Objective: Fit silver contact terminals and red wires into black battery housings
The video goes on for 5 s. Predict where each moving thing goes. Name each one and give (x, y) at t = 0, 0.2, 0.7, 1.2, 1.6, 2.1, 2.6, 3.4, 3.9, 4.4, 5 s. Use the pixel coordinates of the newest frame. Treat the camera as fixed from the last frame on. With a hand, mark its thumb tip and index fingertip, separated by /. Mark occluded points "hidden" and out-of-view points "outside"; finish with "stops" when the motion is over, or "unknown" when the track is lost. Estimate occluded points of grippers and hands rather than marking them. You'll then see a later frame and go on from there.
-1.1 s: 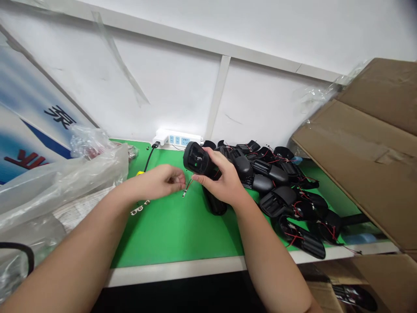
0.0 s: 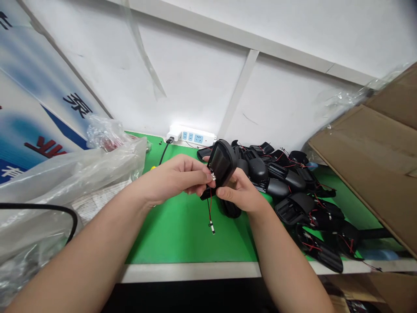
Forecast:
black battery housing with red wires: (220, 167) (218, 171) (220, 169) (218, 172) (214, 172) (216, 171) (215, 170) (212, 173) (213, 172) (214, 173) (209, 184)
left hand: (216, 180)/(210, 191) (218, 186)/(206, 197) (218, 186)/(208, 198) (216, 182)/(209, 194) (212, 185)/(210, 195) (209, 182)/(204, 194) (210, 182)/(196, 192) (200, 181)/(192, 195) (200, 184)/(197, 197) (202, 185)/(194, 199) (201, 191)/(186, 198)
right hand: (215, 196)/(201, 162) (213, 201)/(203, 164) (218, 200)/(202, 166) (213, 199)/(204, 165) (211, 201)/(202, 166) (210, 199)/(206, 158) (207, 199)/(208, 155) (204, 201)/(204, 158) (205, 201)/(205, 158) (205, 200)/(206, 156) (207, 202)/(205, 164)

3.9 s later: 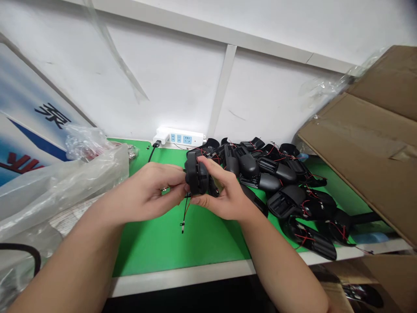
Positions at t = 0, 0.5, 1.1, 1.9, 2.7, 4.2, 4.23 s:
black battery housing with red wires: (197, 175) (198, 176) (194, 187) (201, 164) hidden (153, 164) (153, 165)
silver spring contact terminal: hidden hidden hidden (138, 215) (138, 215) (132, 233) (133, 233)
left hand: (184, 188)/(182, 202) (186, 190)/(179, 205) (187, 196)/(172, 204) (184, 161)/(180, 167) unknown
right hand: (189, 206)/(187, 161) (189, 205)/(188, 159) (190, 207)/(187, 168) (197, 183)/(187, 166) (157, 202)/(155, 193) (129, 230)/(133, 230) (130, 231)/(133, 233)

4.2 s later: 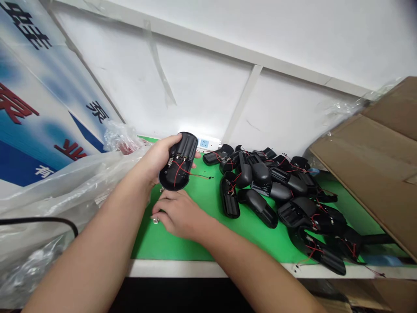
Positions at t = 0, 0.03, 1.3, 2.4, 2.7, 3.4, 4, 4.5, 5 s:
black battery housing with red wires: (179, 161) (180, 162) (204, 193) (208, 190) (208, 192) (209, 197) (208, 192) (210, 194) (213, 189)
silver spring contact terminal: (156, 220) (157, 220) (219, 168) (222, 165) hidden hidden hidden hidden hidden
left hand: (183, 135)/(196, 144) (183, 135)/(196, 146) (220, 184)/(219, 180) (222, 164)/(215, 177) (221, 164)/(212, 178) (217, 166)/(206, 178) (215, 166)/(204, 178) (216, 166)/(207, 179) (216, 163)/(210, 176)
right hand: (152, 217)/(154, 219) (154, 218)/(155, 220) (224, 171)/(215, 168) (224, 165)/(222, 171) (226, 160)/(228, 184) (222, 164)/(232, 184) (222, 166)/(225, 182) stops

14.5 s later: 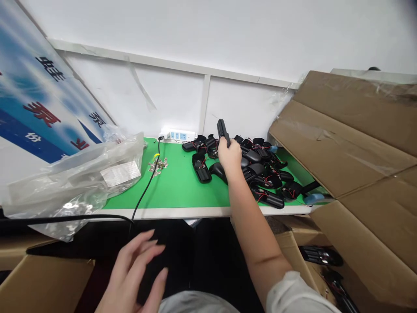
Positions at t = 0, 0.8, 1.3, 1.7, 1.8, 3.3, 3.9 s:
black battery housing with red wires: (223, 134) (188, 145) (199, 150) (198, 150) (197, 150) (176, 156) (187, 156)
right hand: (222, 139)/(219, 145) (190, 155)/(198, 134) (201, 148)/(199, 141) (202, 136)/(200, 146) (200, 134)/(198, 146) (177, 162)/(175, 136) (184, 165)/(188, 144)

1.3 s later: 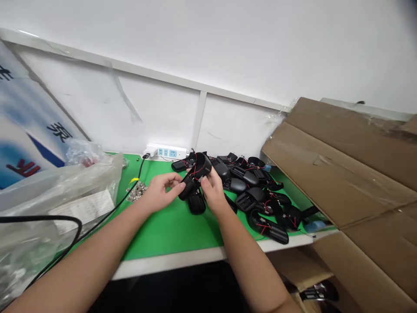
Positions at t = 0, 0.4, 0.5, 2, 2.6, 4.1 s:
black battery housing with red wires: (195, 177) (193, 176) (193, 177) (168, 191) (182, 187) (206, 176)
left hand: (186, 184)/(181, 187) (188, 181)/(192, 176) (188, 180)/(192, 176) (165, 188)/(173, 192) (182, 184)/(171, 196) (173, 219)/(170, 219)
right hand: (199, 178)/(195, 166) (200, 161)/(195, 170) (198, 159)/(194, 170) (168, 196)/(169, 165) (176, 198)/(182, 172) (192, 190)/(199, 164)

